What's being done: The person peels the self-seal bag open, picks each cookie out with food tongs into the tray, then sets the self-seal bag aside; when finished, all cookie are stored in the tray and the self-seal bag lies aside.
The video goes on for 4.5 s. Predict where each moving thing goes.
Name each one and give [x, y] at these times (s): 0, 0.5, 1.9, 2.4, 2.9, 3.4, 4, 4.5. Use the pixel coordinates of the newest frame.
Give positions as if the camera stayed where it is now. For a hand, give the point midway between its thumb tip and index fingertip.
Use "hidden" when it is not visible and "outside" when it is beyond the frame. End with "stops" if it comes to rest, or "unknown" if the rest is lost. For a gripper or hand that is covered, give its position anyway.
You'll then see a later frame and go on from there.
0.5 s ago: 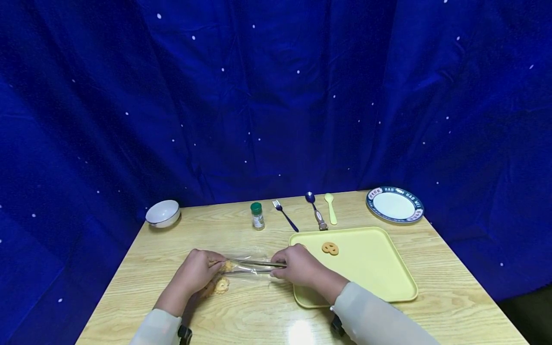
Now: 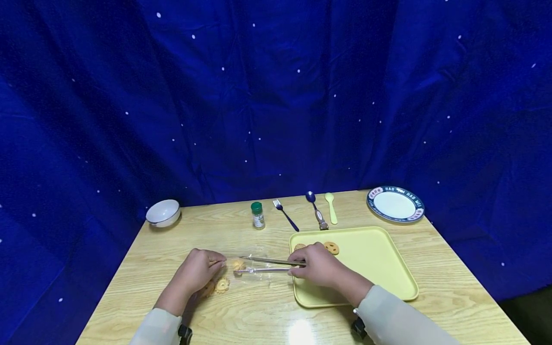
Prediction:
metal food tongs: [272, 265] [296, 266] [400, 257] [401, 258] [397, 256] [356, 259] [295, 269] [271, 272]
star-shaped swirl cookie: [239, 265] [262, 265] [360, 243] stops
right hand: [291, 264] [315, 267] [415, 262] [417, 263] [412, 262] [371, 262] [314, 267] [291, 268]

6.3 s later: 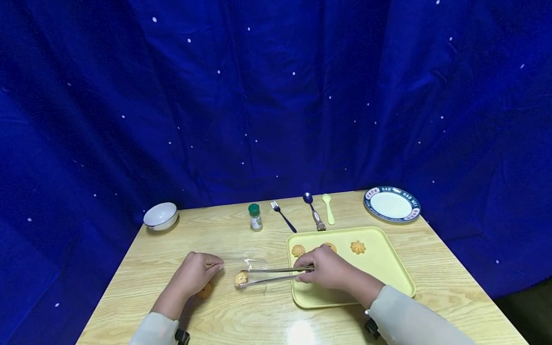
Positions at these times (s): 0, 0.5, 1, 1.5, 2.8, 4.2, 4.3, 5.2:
metal food tongs: [277, 274] [318, 269] [343, 273] [346, 277] [262, 275] [240, 281] [239, 281] [267, 273]
scalloped ring cookie: [241, 279] [278, 266] [301, 271] [304, 275] hidden hidden hidden hidden
round cookie with center hole: [204, 291] [204, 291] [204, 291] [204, 291] [204, 291] [205, 289] [206, 289] [230, 277]
right hand: [297, 271] [337, 267] [360, 272] [363, 276] [281, 271] [260, 276] [260, 276] [286, 268]

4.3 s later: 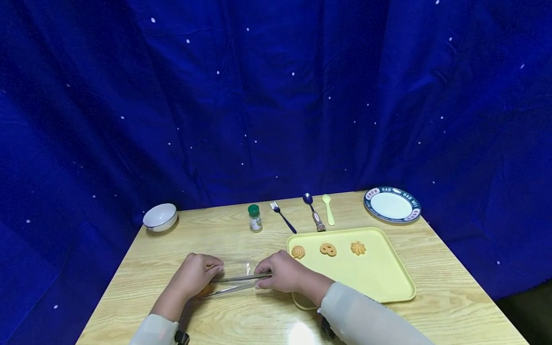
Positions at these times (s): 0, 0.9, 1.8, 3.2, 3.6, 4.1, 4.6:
metal food tongs: [239, 283] [266, 275] [336, 270] [376, 276] [338, 273] [279, 271] [247, 271]
round cookie with center hole: [205, 290] [229, 279] [294, 266] [333, 272] stops
right hand: [260, 277] [286, 269] [354, 269] [392, 275] [355, 272] [298, 269] [268, 268]

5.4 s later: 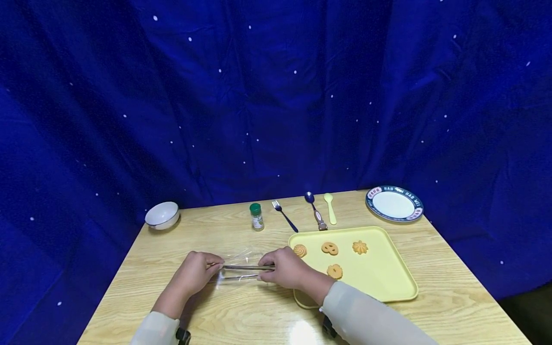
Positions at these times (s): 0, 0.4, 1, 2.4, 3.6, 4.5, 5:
metal food tongs: [242, 271] [247, 269] [241, 270] [242, 267] [243, 266] [247, 267] [261, 268]
right hand: [262, 269] [266, 266] [261, 267] [262, 264] [263, 263] [268, 264] [278, 263]

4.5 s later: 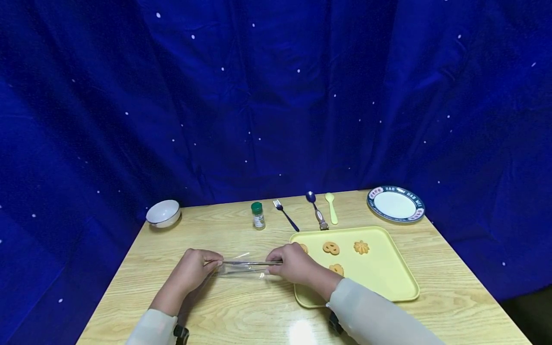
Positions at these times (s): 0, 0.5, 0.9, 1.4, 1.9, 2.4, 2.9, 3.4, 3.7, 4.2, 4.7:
metal food tongs: [248, 266] [262, 267] [257, 268] [255, 268] [256, 265] [254, 265] [254, 264] [253, 264] [254, 267] [272, 269] [280, 268]
plain round cookie: hidden [229, 270] [228, 269] [228, 267] [229, 265] [228, 265] [228, 264] [228, 264] [226, 268] [241, 270] [247, 267]
left hand: [229, 257] [234, 259] [240, 266] [237, 262] [235, 259] [234, 258] [232, 258] [231, 258] [230, 259] [228, 259] [226, 263]
right hand: [270, 263] [280, 263] [276, 263] [274, 264] [275, 262] [274, 263] [274, 262] [273, 262] [275, 264] [292, 267] [299, 267]

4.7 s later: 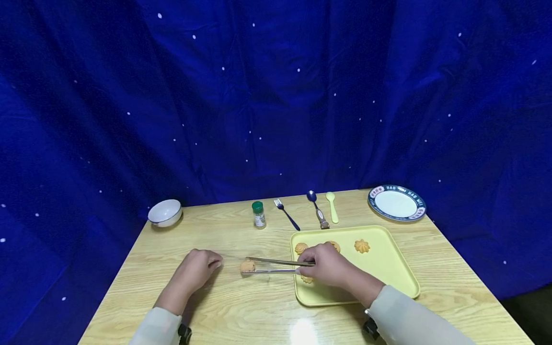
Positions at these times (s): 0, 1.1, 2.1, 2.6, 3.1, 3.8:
metal food tongs: [280, 266] [382, 267] [411, 277] [412, 276] [427, 251] [428, 253]
plain round cookie: [248, 266] [339, 259] [366, 267] stops
right hand: [300, 266] [401, 268] [429, 281] [430, 280] [440, 261] [443, 259]

